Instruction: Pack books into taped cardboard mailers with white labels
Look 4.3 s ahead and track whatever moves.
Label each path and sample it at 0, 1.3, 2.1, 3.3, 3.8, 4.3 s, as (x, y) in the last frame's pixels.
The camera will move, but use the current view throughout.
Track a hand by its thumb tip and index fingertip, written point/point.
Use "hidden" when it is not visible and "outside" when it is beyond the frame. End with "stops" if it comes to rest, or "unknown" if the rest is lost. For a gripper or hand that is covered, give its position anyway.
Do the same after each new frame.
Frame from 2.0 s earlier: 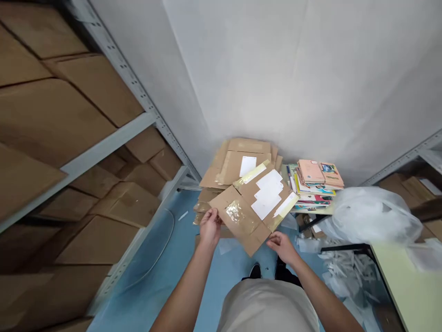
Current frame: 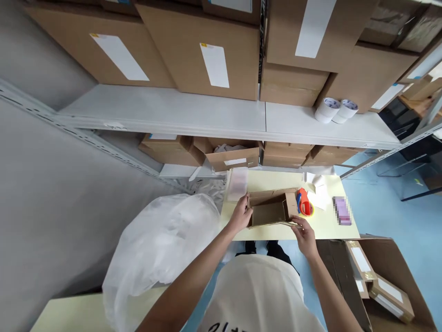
small cardboard box with white labels: (271, 207) (271, 208) (271, 205) (277, 219) stops
blue and orange tape dispenser: (304, 203) (304, 203) (304, 203) (289, 205) (292, 207) (292, 208)
left hand: (254, 207)/(251, 194) (252, 213)/(256, 199) (258, 208)/(257, 193) (268, 226)/(271, 208) (273, 201)/(274, 204) unknown
right hand: (292, 225)/(290, 221) (284, 224)/(288, 205) (284, 210)/(287, 195) (298, 194)/(297, 201) (298, 197)/(294, 203) (299, 198)/(295, 203)

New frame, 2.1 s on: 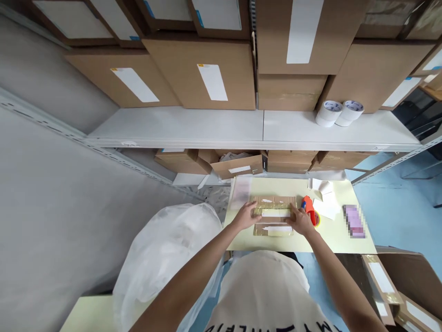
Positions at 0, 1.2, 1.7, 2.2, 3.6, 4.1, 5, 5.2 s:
small cardboard box with white labels: (274, 215) (279, 230) (279, 229) (279, 229) (279, 229) (278, 225) (270, 222) (269, 221)
blue and orange tape dispenser: (310, 211) (291, 215) (294, 217) (294, 219) (295, 219) (315, 216) (319, 220) (329, 214)
left hand: (260, 218)/(259, 202) (270, 237)/(273, 219) (273, 211)/(275, 215) unknown
right hand: (287, 220)/(290, 204) (298, 205)/(298, 213) (298, 209)/(296, 213) (299, 210)/(297, 214) (299, 210)/(301, 216) (316, 207)/(320, 217) (317, 221)/(325, 221) (308, 220)/(314, 218)

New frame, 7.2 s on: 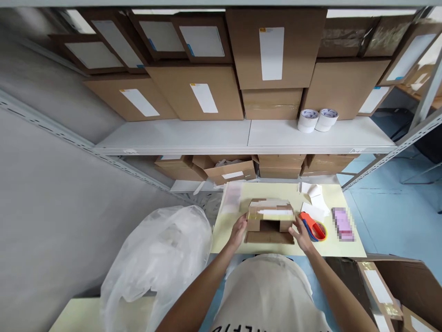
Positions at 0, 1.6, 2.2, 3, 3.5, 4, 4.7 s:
small cardboard box with white labels: (270, 221) (270, 218) (269, 213) (267, 213) (268, 214) (270, 215) (265, 215)
book in white foam wrap: (232, 197) (232, 197) (232, 196) (233, 200) (267, 200) (273, 213) (267, 214)
left hand: (248, 219)/(252, 214) (256, 234)/(253, 213) (231, 210)/(231, 207) (222, 209)/(223, 204) (246, 200)/(250, 195) (259, 213)/(262, 202) (247, 232)/(255, 218)
right hand: (288, 227)/(290, 215) (281, 235)/(293, 220) (283, 228)/(292, 216) (281, 228)/(290, 216) unknown

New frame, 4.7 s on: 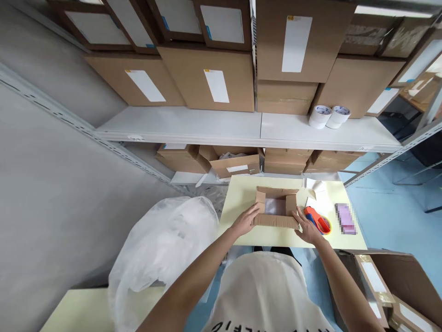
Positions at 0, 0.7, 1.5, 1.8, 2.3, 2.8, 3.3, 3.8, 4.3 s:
blue and orange tape dispenser: (318, 220) (318, 220) (317, 219) (312, 205) (284, 199) (289, 202) (290, 201) (288, 201) (283, 206)
left hand: (255, 223)/(263, 210) (253, 212)/(243, 196) (269, 215)/(265, 195) (268, 217)/(270, 200) (269, 217)/(270, 202) (274, 196)/(277, 200) (275, 200)/(275, 203) (249, 202)/(250, 206) (253, 203)/(251, 198)
right hand: (296, 230)/(291, 212) (292, 211)/(294, 196) (310, 225)/(313, 220) (318, 207)/(317, 205) (287, 192)/(286, 195) (292, 192)/(297, 197) (293, 193)/(298, 198) (291, 194)/(298, 199) (286, 197)/(292, 200)

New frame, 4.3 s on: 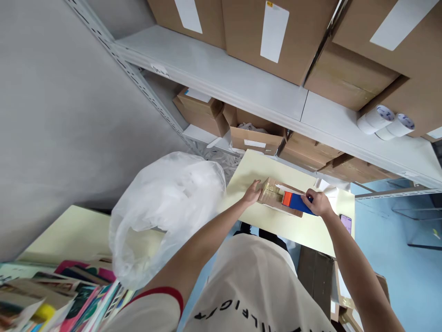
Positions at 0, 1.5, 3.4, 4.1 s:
small cardboard box with white labels: (280, 197) (299, 192) (281, 202) (278, 189)
blue and orange tape dispenser: (298, 202) (313, 210) (317, 225) (317, 225)
left hand: (264, 186)/(262, 179) (301, 216)/(306, 197) (265, 195)/(258, 182) (256, 186)/(249, 180)
right hand: (303, 194)/(307, 199) (316, 208)/(319, 212) (301, 201)/(292, 201) (288, 199)/(289, 196)

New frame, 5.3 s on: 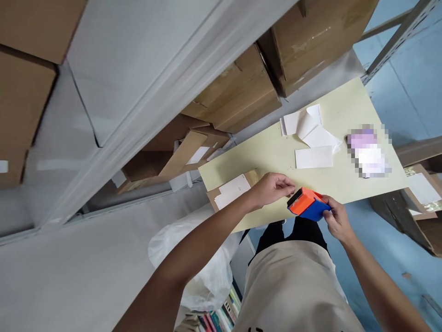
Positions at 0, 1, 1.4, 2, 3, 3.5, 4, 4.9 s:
small cardboard box with white labels: (233, 193) (243, 198) (244, 199) (237, 197) (231, 206) (234, 206) (213, 205) (218, 194)
blue and orange tape dispenser: (308, 205) (276, 217) (274, 216) (265, 191) (289, 215) (282, 207) (268, 178) (258, 166)
left hand: (297, 190)/(295, 191) (261, 189)/(257, 190) (259, 198)/(265, 179) (244, 189)/(239, 172) (251, 181)/(246, 162) (235, 177)/(224, 166) (246, 184)/(236, 165) (230, 175)/(220, 162)
right hand: (322, 208)/(319, 211) (280, 207)/(277, 222) (279, 204)/(274, 220) (268, 178)/(263, 186) (292, 229)/(284, 202) (280, 223)/(285, 196) (269, 191)/(264, 167) (259, 173)/(255, 156)

